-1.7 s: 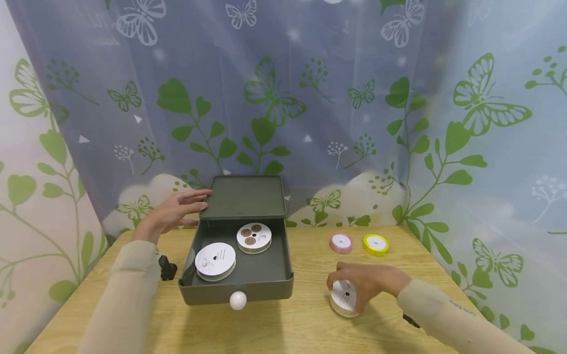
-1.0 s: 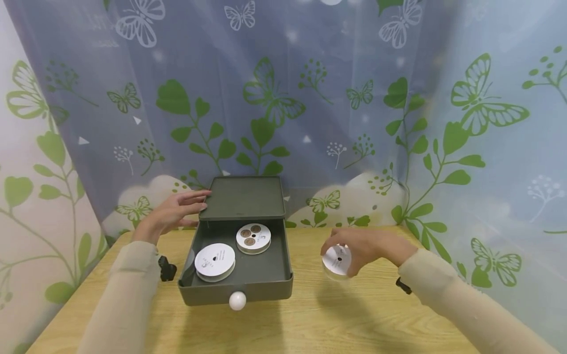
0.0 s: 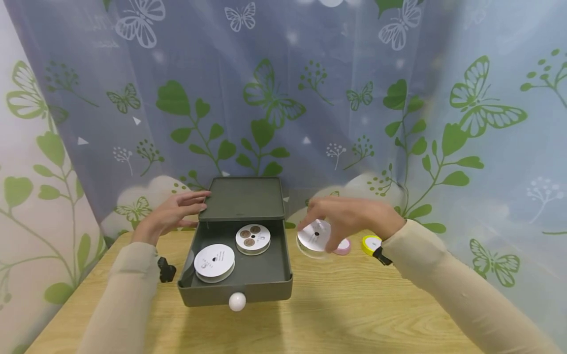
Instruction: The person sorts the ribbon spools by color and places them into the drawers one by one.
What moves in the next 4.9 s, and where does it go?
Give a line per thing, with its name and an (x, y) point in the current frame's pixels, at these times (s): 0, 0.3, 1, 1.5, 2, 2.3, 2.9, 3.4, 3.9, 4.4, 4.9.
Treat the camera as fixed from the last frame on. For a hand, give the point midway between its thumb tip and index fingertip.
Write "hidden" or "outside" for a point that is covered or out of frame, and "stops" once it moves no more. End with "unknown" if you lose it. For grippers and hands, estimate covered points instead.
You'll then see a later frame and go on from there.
white ribbon spool: (315, 237) (302, 237) (272, 245) (260, 252) (258, 262) stops
right hand: (312, 237) (299, 238) (271, 247) (260, 255) (258, 263) (259, 266) (257, 263) (255, 250) (255, 270) (250, 291) (247, 303)

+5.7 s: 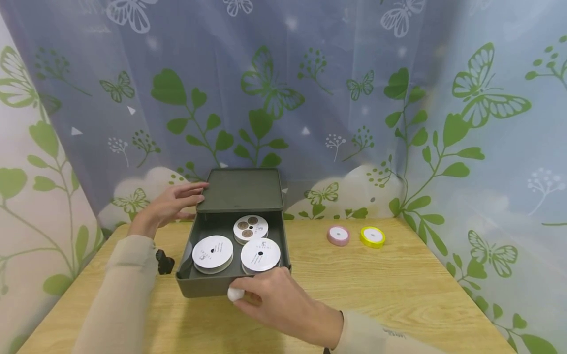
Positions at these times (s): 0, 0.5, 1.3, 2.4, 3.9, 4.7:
dark green drawer with white knob: (236, 264) (236, 263) (237, 259) (239, 249) (240, 224) (241, 222)
right hand: (237, 290) (235, 290) (236, 281) (239, 263) (240, 227) (241, 222)

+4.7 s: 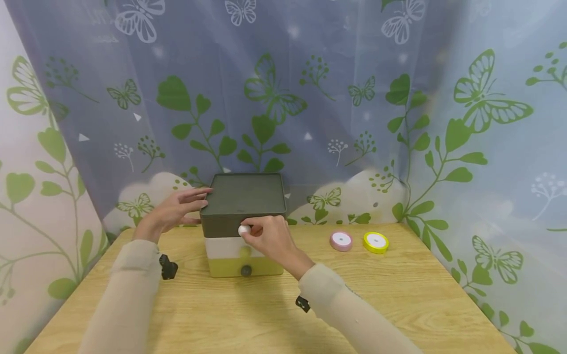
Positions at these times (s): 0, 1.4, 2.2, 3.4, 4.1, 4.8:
white drawer with light green knob: (237, 248) (237, 248) (238, 247) (239, 251) (241, 255) (242, 260)
right hand: (244, 226) (247, 250) (245, 249) (245, 254) (244, 261) (245, 272)

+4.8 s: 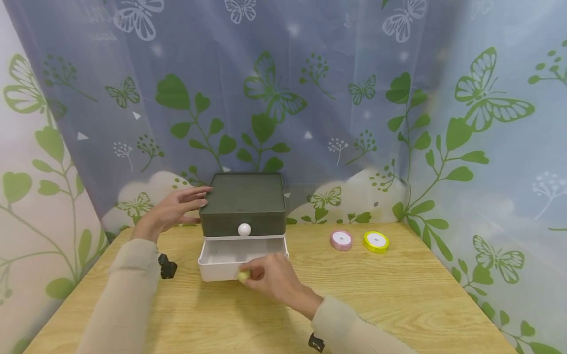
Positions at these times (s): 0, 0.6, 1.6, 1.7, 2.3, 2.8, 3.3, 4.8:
white drawer with light green knob: (242, 260) (242, 263) (243, 270) (243, 271) (243, 274) (241, 278) stops
right hand: (245, 272) (245, 279) (247, 293) (247, 294) (244, 300) (242, 308) (243, 317) (291, 254)

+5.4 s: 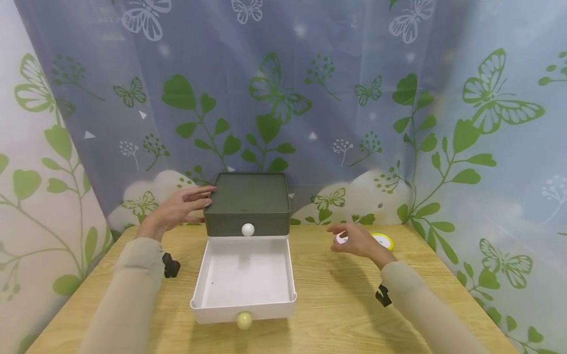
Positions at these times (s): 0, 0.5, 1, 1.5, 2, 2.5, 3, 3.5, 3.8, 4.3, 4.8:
pink ribbon spool: (343, 239) (344, 242) (344, 243) (342, 247) (338, 246) (334, 246) (334, 245) (326, 246) (319, 247) (298, 251) (278, 258)
right hand: (327, 235) (335, 239) (332, 241) (332, 245) (330, 246) (327, 247) (326, 248) (319, 250) (313, 252) (292, 257) (274, 262)

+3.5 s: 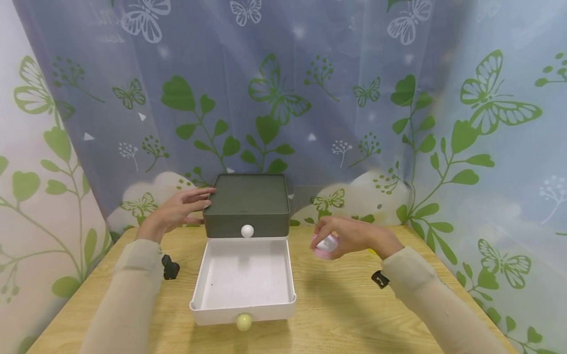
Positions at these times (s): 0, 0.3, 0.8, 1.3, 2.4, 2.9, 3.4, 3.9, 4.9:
pink ribbon spool: (325, 247) (318, 248) (297, 252) (276, 258) (245, 269) (238, 273) (233, 277) (233, 278) (237, 280)
right hand: (318, 250) (312, 253) (292, 258) (273, 262) (246, 274) (240, 277) (236, 280) stops

